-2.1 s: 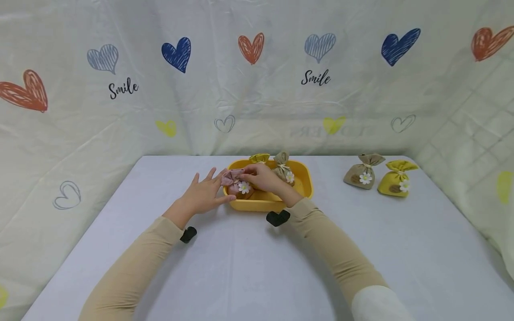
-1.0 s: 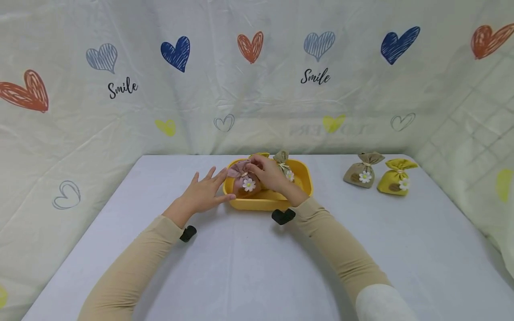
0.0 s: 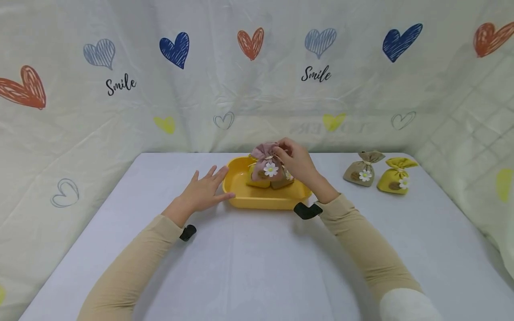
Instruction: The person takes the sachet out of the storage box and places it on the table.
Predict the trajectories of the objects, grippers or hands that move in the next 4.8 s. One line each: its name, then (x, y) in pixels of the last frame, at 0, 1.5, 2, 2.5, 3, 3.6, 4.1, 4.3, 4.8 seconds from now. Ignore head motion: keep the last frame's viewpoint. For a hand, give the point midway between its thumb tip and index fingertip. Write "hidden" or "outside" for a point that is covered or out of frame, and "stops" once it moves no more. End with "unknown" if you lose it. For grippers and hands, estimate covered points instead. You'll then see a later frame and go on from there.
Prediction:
pink sachet with white flower: (267, 164) (324, 160) (347, 160) (364, 164) (385, 168) (405, 171) (421, 176) (424, 177) (431, 186)
right hand: (280, 149) (342, 142) (367, 143) (385, 147) (409, 150) (433, 153) (450, 158) (452, 159) (463, 168)

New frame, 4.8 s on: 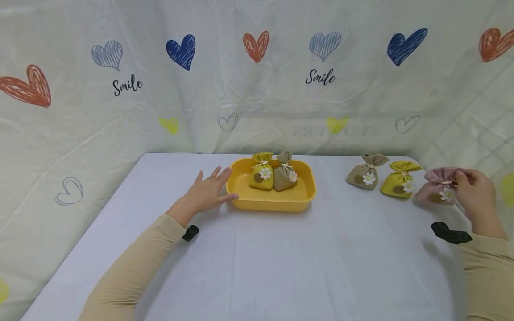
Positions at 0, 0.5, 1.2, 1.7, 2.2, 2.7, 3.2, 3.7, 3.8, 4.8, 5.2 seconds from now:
right hand: (469, 172) (471, 176) (469, 176) (477, 165) (473, 152) (445, 146) (400, 146) (363, 152) (354, 154) (312, 164) (303, 166)

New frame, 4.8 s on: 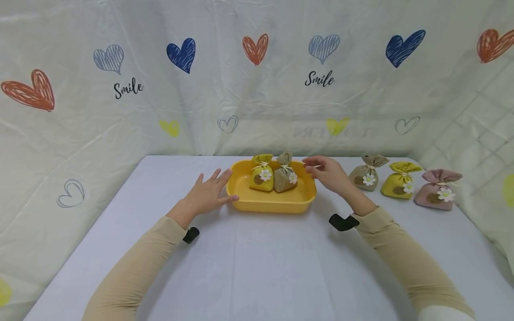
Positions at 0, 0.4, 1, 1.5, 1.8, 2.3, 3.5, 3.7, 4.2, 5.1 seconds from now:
beige sachet with white flower: (284, 174) (284, 174) (284, 174) (284, 174) (284, 174) (284, 174) (284, 175) (285, 174) (287, 171) (303, 168)
right hand: (311, 166) (303, 168) (299, 168) (297, 171) (296, 172) (294, 165) (296, 163) (297, 162) (299, 160) (317, 157)

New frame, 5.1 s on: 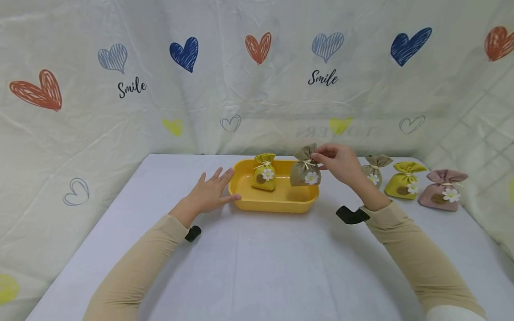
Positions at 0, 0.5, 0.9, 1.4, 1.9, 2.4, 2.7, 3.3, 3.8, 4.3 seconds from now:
beige sachet with white flower: (305, 168) (321, 167) (336, 170) (351, 176) (363, 183) (373, 193) (377, 197) stops
right hand: (320, 157) (337, 156) (354, 158) (370, 164) (379, 174) (394, 181) (399, 185) (401, 188) (402, 186) (415, 170)

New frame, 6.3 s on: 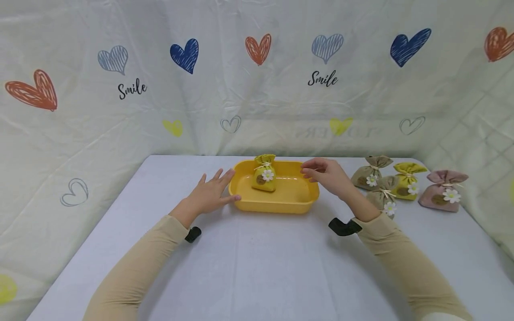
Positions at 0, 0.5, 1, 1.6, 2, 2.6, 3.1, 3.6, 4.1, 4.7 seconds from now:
yellow sachet with white flower: (263, 174) (263, 174) (263, 174) (263, 174) (263, 174) (264, 174) (264, 174) (266, 171) (271, 169) (282, 172)
right hand: (309, 170) (289, 172) (283, 173) (278, 171) (277, 172) (277, 173) (277, 172) (278, 169) (283, 168) (296, 171)

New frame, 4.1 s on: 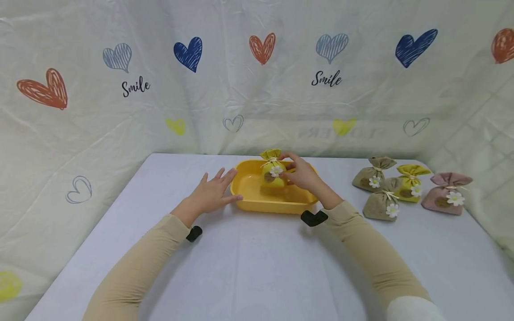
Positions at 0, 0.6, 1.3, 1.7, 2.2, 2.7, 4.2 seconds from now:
yellow sachet with white flower: (273, 169) (284, 172) (308, 171) (327, 172) (354, 170) (382, 171) (427, 204)
right hand: (285, 168) (299, 171) (323, 170) (341, 169) (370, 167) (400, 170) (444, 200)

